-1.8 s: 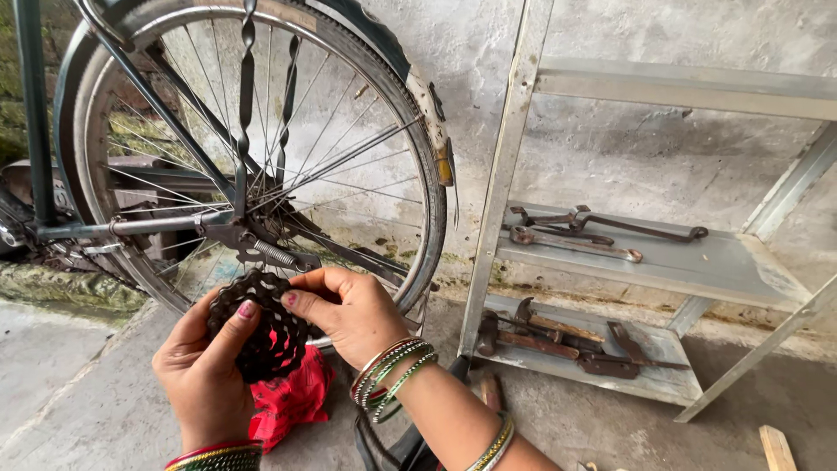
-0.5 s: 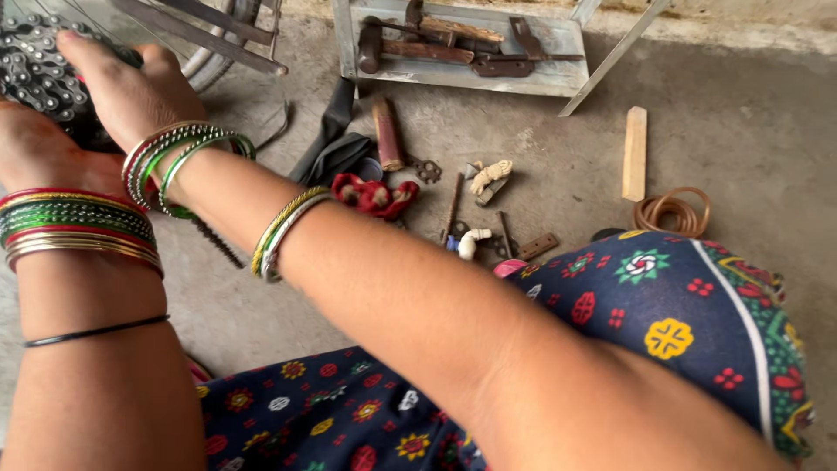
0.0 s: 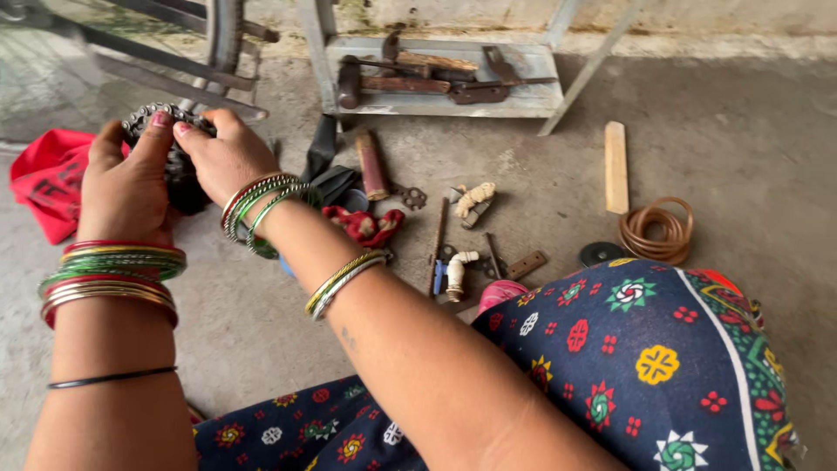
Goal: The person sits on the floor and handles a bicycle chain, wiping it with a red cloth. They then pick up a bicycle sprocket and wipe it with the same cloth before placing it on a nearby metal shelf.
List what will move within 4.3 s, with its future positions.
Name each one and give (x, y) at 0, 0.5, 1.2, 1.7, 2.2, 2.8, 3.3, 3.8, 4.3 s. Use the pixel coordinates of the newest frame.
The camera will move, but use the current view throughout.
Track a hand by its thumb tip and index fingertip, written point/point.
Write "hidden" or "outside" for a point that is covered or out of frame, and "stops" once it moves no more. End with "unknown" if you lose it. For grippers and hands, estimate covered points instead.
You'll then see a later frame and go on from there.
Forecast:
coiled bicycle chain: (170, 150) (276, 162) (257, 108) (294, 142) (259, 131) (216, 101) (210, 111) (267, 132) (268, 184)
left hand: (152, 119)/(144, 120) (249, 128)/(246, 127) (182, 101)/(213, 80) (291, 156)/(265, 77) (255, 127)/(238, 96) (198, 100)/(199, 92) (165, 117)/(201, 101) (257, 144)/(157, 94) (238, 159)/(255, 121)
right hand: (178, 126)/(206, 120) (280, 152)/(293, 133) (285, 137)/(292, 133) (300, 137)/(324, 139) (272, 106)/(282, 93) (238, 99)/(248, 73) (216, 151)/(246, 95) (266, 157)/(273, 114) (251, 184)/(244, 113)

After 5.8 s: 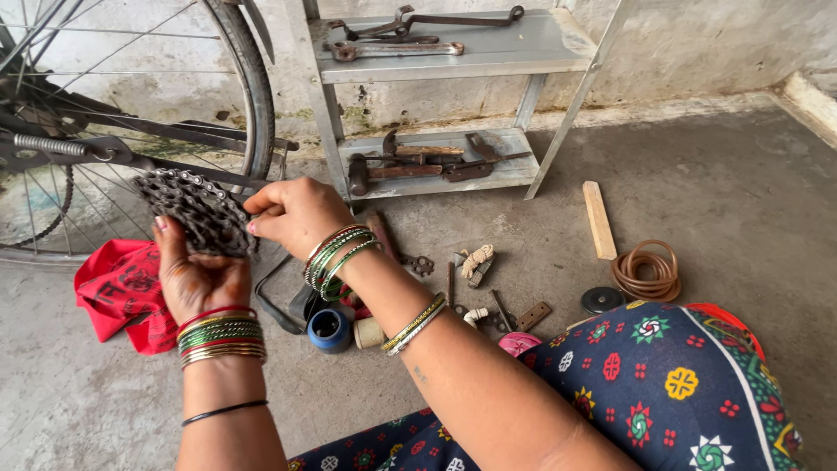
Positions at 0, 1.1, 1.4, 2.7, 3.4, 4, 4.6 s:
coiled bicycle chain: (199, 212) (278, 166) (331, 129) (495, 47) (486, 45) (493, 49) (493, 49)
left hand: (159, 219)/(165, 205) (270, 193)/(231, 162) (327, 165)/(277, 135) (476, 103)/(449, 75) (461, 111)/(463, 64) (463, 129)/(473, 66) (434, 156)/(448, 107)
right hand: (250, 228)/(252, 209) (324, 175)/(328, 153) (371, 145)/(374, 118) (535, 37)/(529, 29) (506, 58)/(519, 30) (506, 75)/(513, 42) (440, 142)/(444, 74)

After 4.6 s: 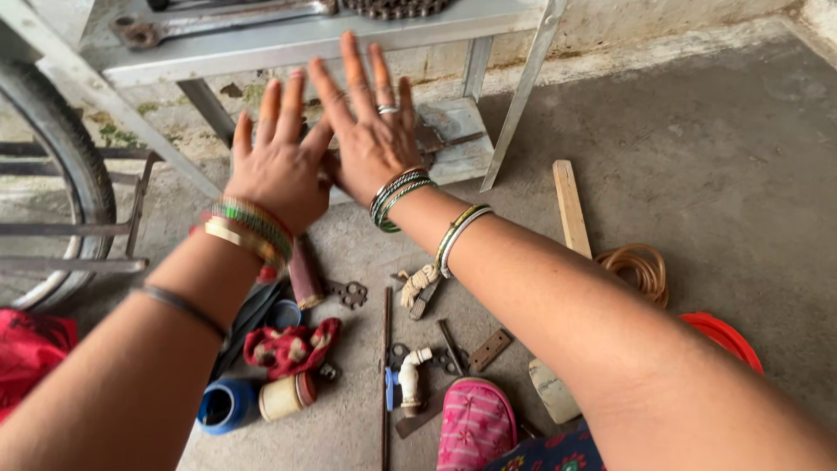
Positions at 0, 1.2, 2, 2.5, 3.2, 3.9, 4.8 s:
flat multi-hole bicycle spanner: (343, 292) (343, 292) (343, 292) (339, 298) (333, 305) (227, 320) (202, 310)
small red and tan cloth: (290, 347) (290, 347) (290, 347) (290, 347) (290, 347) (293, 341) (206, 333)
maroon cylindrical tube: (303, 272) (303, 272) (303, 272) (303, 272) (319, 267) stops
left hand: (324, 177)/(335, 102) (276, 419)/(262, 368) (316, 361)/(308, 317) (327, 335)/(325, 297) (317, 315)/(322, 303) (227, 332)/(222, 320) (188, 313)/(221, 301)
right hand: (338, 150)/(314, 53) (268, 411)/(259, 372) (319, 318)/(324, 293) (333, 303)/(339, 284) (331, 307)/(349, 294) (270, 355)/(288, 324) (211, 312)/(231, 289)

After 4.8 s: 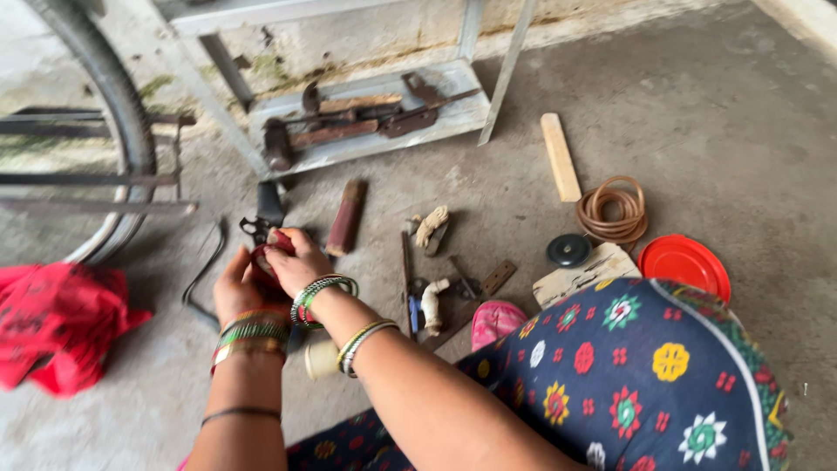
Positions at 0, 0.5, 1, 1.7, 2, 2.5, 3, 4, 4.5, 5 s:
flat multi-hole bicycle spanner: (262, 242) (246, 222) (254, 212) (219, 204) (212, 210) (199, 219) (185, 230) (201, 272) (178, 283) (176, 275)
small red and tan cloth: (272, 255) (250, 253) (203, 266) (168, 248) (156, 230) (168, 282) (161, 290) (205, 275) (165, 245) (147, 306)
left hand: (242, 253)/(270, 243) (176, 235)/(242, 222) (133, 239)/(221, 216) (115, 233)/(182, 212) (112, 237)/(188, 203) (98, 248)/(194, 212) (85, 258)/(167, 241) (182, 244)/(193, 240) (162, 250)/(187, 224) (147, 252)/(189, 224)
right hand: (269, 245)/(280, 231) (227, 236)/(248, 230) (197, 269)/(212, 252) (168, 263)/(184, 223) (146, 219)/(188, 181) (162, 258)/(182, 208) (167, 311)/(169, 262) (180, 242)/(213, 235) (179, 265)/(184, 212) (153, 308)/(159, 286)

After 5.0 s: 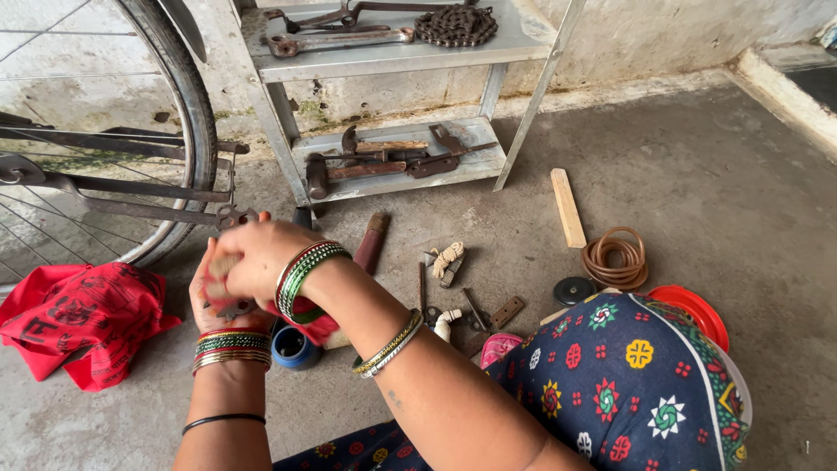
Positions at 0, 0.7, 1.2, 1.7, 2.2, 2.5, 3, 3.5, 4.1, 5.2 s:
flat multi-hole bicycle spanner: (233, 262) (234, 243) (230, 242) (236, 270) (243, 278) (241, 279) (220, 266) (248, 287) (248, 292) (204, 206)
small red and tan cloth: (225, 275) (215, 306) (209, 290) (247, 198) (235, 215) (229, 246) (207, 319) (255, 243) (255, 224) (190, 255)
left hand: (210, 239)/(247, 219) (151, 271)/(241, 234) (137, 277)/(217, 216) (122, 281)/(227, 217) (136, 279)/(239, 226) (138, 278)/(230, 231) (125, 304)/(215, 248) (141, 292)/(249, 246) (144, 288)/(252, 238) (88, 251)/(187, 220)
right hand: (218, 283)/(222, 267) (227, 324)/(207, 286) (225, 309)/(215, 273) (267, 219)/(241, 198) (245, 227)/(228, 200) (234, 254)/(229, 240) (214, 332)/(200, 305) (257, 250)/(253, 236) (262, 239)/(257, 212) (207, 258)/(181, 237)

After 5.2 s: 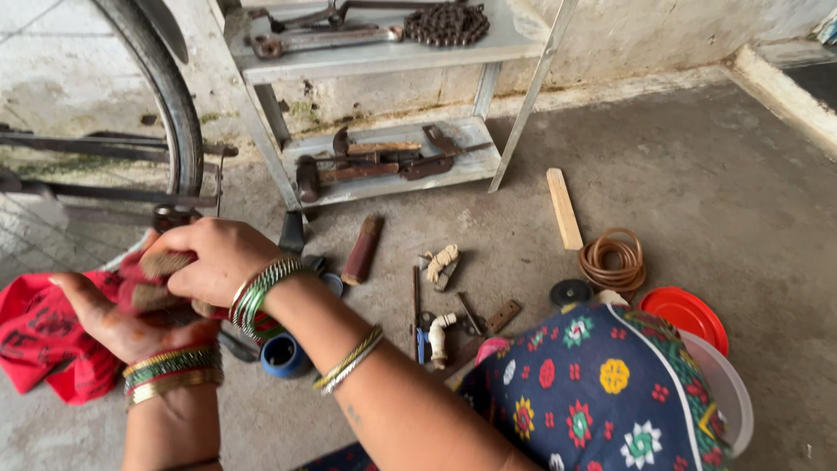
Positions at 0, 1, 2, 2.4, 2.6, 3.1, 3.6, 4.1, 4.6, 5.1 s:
flat multi-hole bicycle spanner: (174, 225) (163, 296) (196, 258) (207, 245) (202, 245) (188, 245) (200, 231) (178, 250) (155, 269) (164, 244)
small red and tan cloth: (157, 279) (170, 266) (153, 260) (164, 288) (138, 187) (151, 289) (170, 262) (146, 282) (217, 220) (196, 239)
left hand: (46, 279)/(154, 241) (90, 276)/(169, 264) (99, 273)/(167, 244) (110, 281)/(171, 266) (110, 273)/(170, 229) (94, 287)/(150, 274) (89, 279)/(161, 252) (93, 279)/(147, 293) (77, 268)/(121, 242) (168, 242)/(151, 222)
right hand: (176, 282)/(148, 260) (172, 273)/(197, 249) (182, 265)/(160, 243) (173, 301)/(178, 273) (147, 219)/(162, 175) (166, 301)/(174, 276) (184, 289)/(197, 247) (155, 307)/(169, 250) (237, 217)/(237, 200) (206, 235)/(203, 213)

